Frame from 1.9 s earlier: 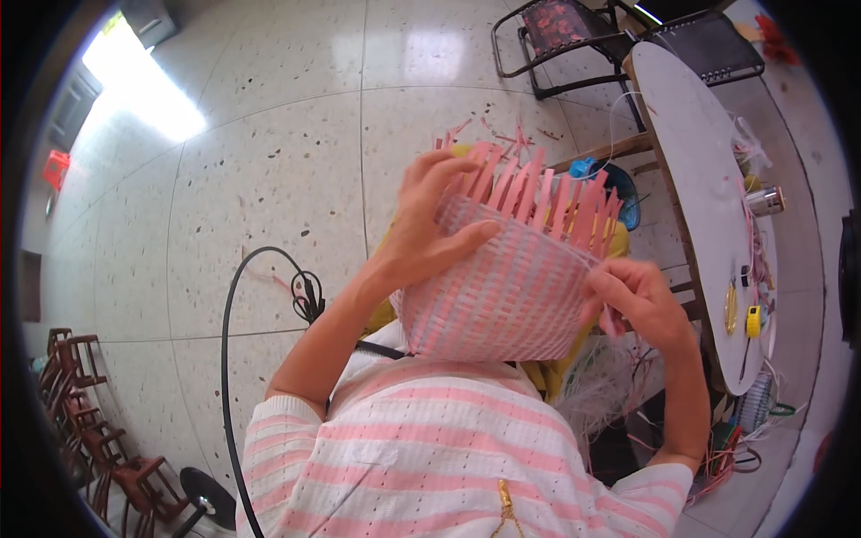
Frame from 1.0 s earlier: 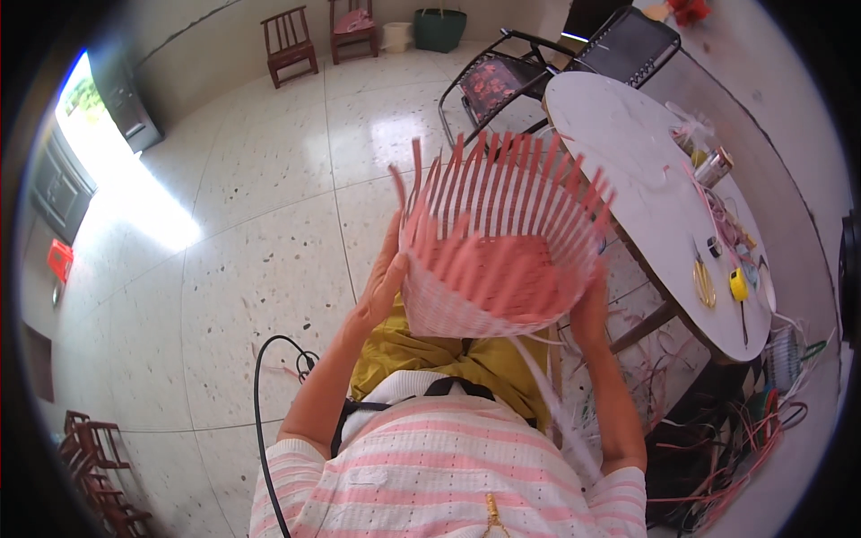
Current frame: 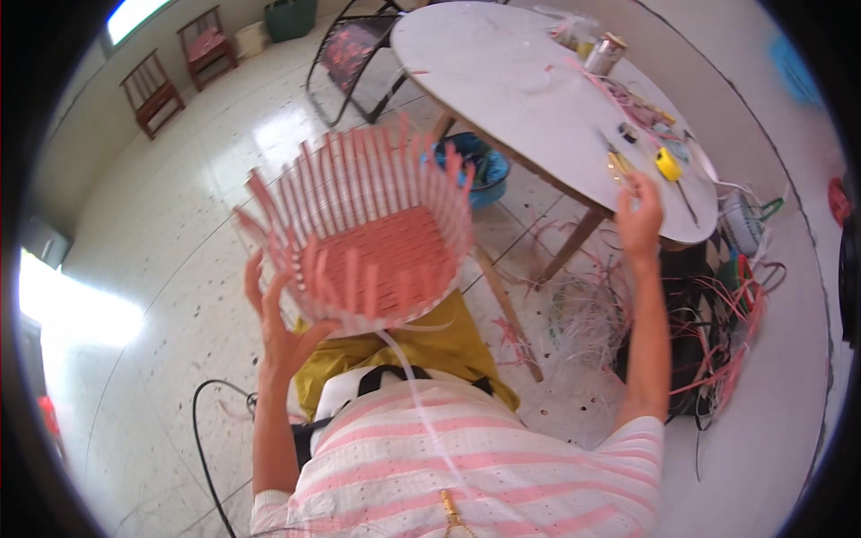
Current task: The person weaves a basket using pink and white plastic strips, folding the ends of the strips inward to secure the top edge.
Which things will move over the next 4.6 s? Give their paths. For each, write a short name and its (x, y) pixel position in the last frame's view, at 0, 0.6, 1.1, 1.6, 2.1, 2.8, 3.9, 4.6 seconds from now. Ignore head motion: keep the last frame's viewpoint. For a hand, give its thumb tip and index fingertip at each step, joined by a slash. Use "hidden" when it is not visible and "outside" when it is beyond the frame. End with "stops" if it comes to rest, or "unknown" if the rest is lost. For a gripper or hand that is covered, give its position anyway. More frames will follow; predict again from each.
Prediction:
pink and white woven basket: (370, 235) (393, 224) (396, 222) (394, 223) (393, 224) (383, 228) (371, 269) (375, 270)
gold-handled scissors: (619, 164) (640, 196) (496, 347) (477, 340) (497, 340) (628, 159) (603, 152) (603, 152)
long white plastic strip: (424, 417) (484, 392) (488, 399) (534, 378) hidden hidden hidden hidden
left hand: (339, 320)/(288, 268) (384, 299)/(332, 254) (390, 295)/(336, 249) (391, 296)/(335, 254) (389, 297)/(334, 257) (359, 294)/(320, 283) (248, 274)/(268, 241) (265, 273)/(276, 244)
right hand: (623, 189)/(627, 174) (633, 203)/(634, 203) (483, 366)/(505, 336) (453, 355)/(481, 332) (479, 331)/(498, 329) (627, 156)/(641, 163) (484, 212)/(464, 193) (457, 214)/(437, 195)

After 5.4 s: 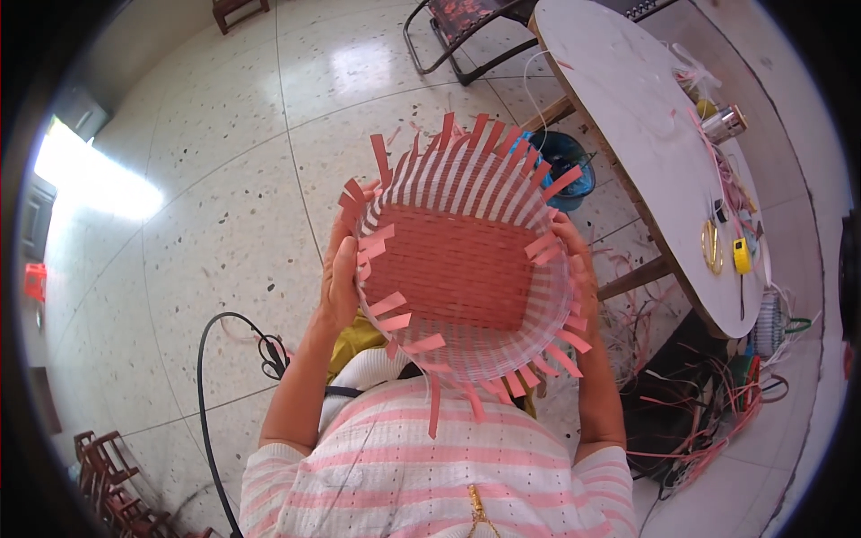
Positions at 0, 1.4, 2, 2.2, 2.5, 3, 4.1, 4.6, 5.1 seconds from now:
pink and white woven basket: (460, 262) (442, 246) (460, 251) (459, 255) (457, 258) (456, 265) stops
left hand: (348, 239)/(365, 196) (351, 266)/(336, 232) (417, 116)/(434, 119) (453, 148)/(471, 132) (471, 182)/(482, 162) (497, 156)/(474, 156) (371, 106)/(389, 116) (371, 183)/(386, 167) (368, 178)/(375, 178)
right hand: (577, 257)/(550, 223) (580, 208)/(552, 187) (531, 130)/(516, 127) (505, 142)/(494, 138) (503, 143)/(495, 141) (500, 144)/(505, 151) (421, 138)/(410, 119) (393, 152)/(398, 154) (386, 174)/(384, 183)

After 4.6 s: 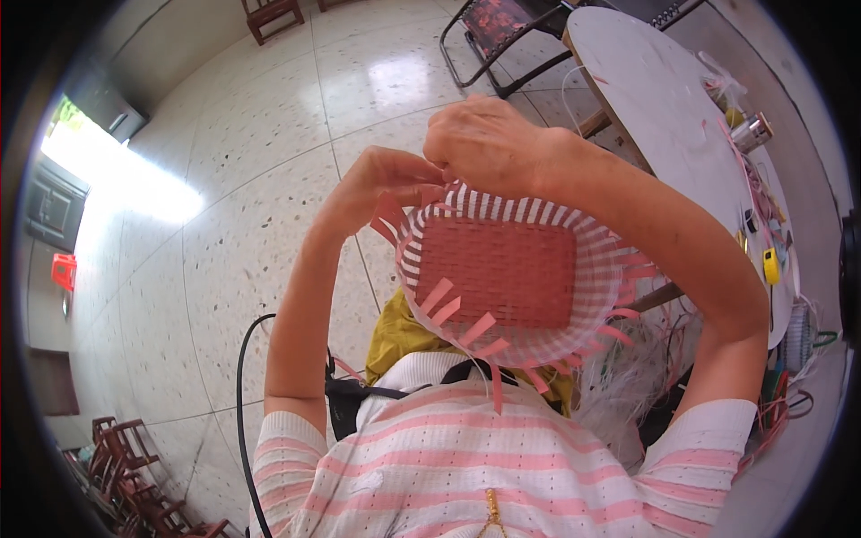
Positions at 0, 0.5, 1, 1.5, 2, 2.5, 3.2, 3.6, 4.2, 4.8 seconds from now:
left hand: (425, 192)/(439, 177) (423, 187)/(429, 188) (442, 198)/(447, 187) (441, 180)/(439, 194) (438, 184)/(430, 192) (446, 180)/(451, 182) (442, 183)/(442, 187) (457, 184)/(462, 183) (462, 179)/(457, 188) (470, 180)/(473, 180)
right hand: (448, 163)/(452, 165) (441, 183)/(438, 192) (441, 174)/(452, 170) (453, 185)/(448, 179) (450, 190)/(449, 183) (457, 172)/(453, 169) (460, 178)/(460, 179) (492, 179)/(483, 177) (488, 178)/(488, 176) (488, 156)/(490, 155)

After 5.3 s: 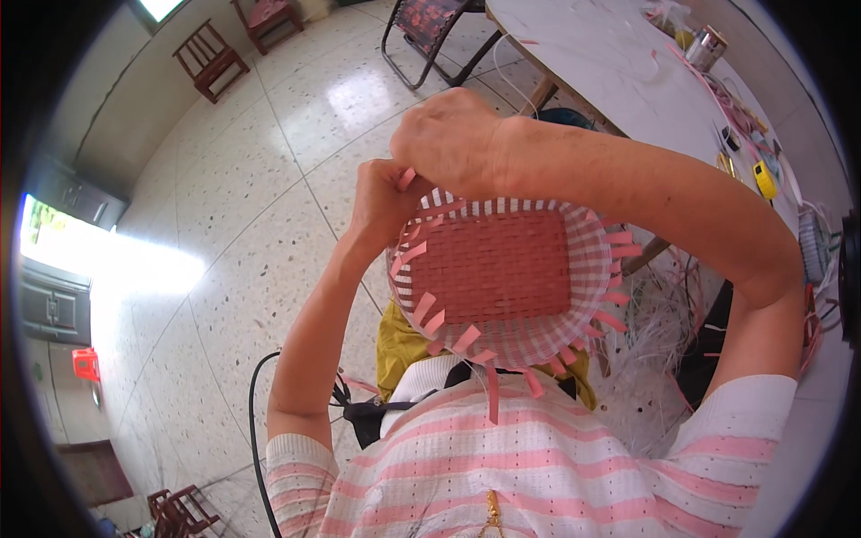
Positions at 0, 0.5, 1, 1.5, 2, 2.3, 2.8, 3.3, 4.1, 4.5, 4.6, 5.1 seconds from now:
left hand: (430, 178)/(427, 180) (427, 173)/(426, 177) (437, 183)/(439, 176) (453, 182)/(442, 184) (445, 186)/(440, 181) (432, 188)/(430, 180) (450, 185)/(444, 171) (435, 180)/(432, 180) (445, 177)/(435, 176) (455, 173)/(445, 172) (463, 175)/(452, 170) (473, 175)/(450, 175)
right hand: (432, 170)/(428, 164) (430, 179)/(429, 177) (463, 183)/(468, 160) (471, 173)/(466, 171) (458, 177)/(459, 173) (459, 154)/(465, 146) (445, 157)/(449, 157) (448, 170)/(447, 174) (463, 164)/(464, 170) (469, 147)/(468, 148) (485, 147)/(477, 146) (481, 166)/(479, 171)

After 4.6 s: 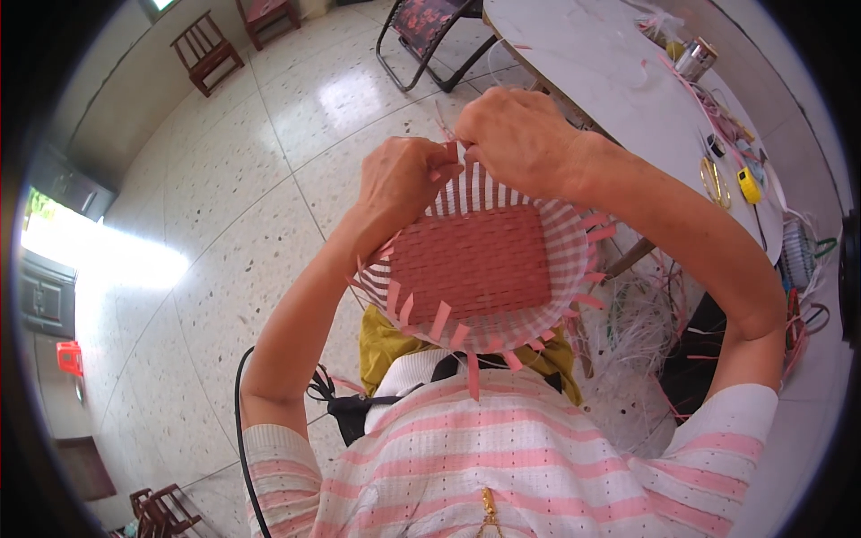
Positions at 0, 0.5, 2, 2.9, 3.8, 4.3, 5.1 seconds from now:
left hand: (455, 169)/(445, 165) (465, 170)/(442, 169) (476, 156)/(461, 147) (489, 165)/(474, 158) (502, 164)/(475, 163) (499, 170)/(485, 161) (518, 167)/(501, 153)
right hand: (479, 142)/(471, 141) (474, 159)/(472, 164) (491, 149)/(488, 149) (504, 151)/(498, 151) (510, 152)/(508, 155) (516, 142)/(517, 144) (539, 157)/(534, 150)

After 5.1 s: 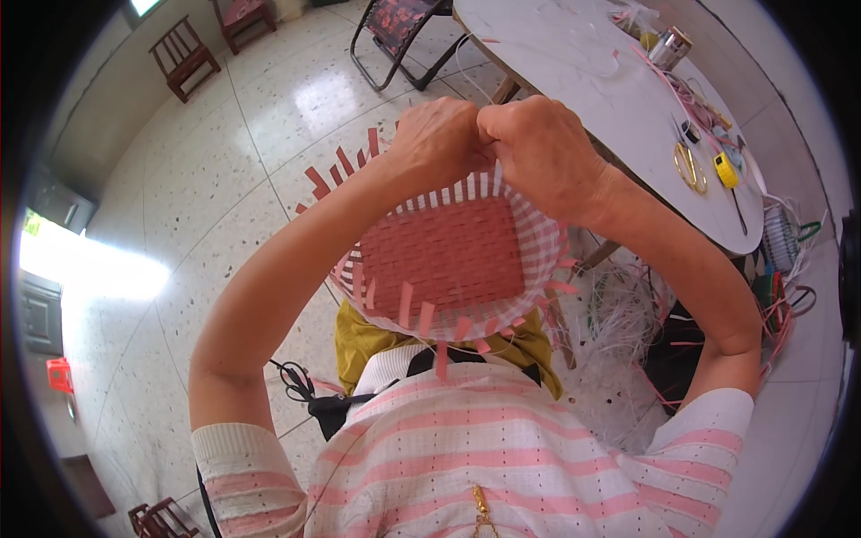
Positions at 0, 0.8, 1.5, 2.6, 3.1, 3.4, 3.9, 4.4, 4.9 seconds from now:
pink and white woven basket: (444, 247) (445, 246) (446, 249) (450, 223) stops
left hand: (483, 159)/(465, 146) (494, 166)/(492, 156) (495, 161)/(473, 158) (378, 142)/(384, 89) (399, 131)/(397, 125) (413, 126)/(390, 124) (410, 134)/(398, 131) (410, 133)/(409, 128) (413, 130)/(402, 132)
right hand: (501, 147)/(496, 141) (529, 152)/(522, 149) (517, 151)/(515, 152) (455, 121)/(432, 120) (405, 108)/(414, 114) (415, 110)/(416, 119) (413, 127)/(417, 136) (432, 108)/(429, 100) (426, 112)/(426, 114)

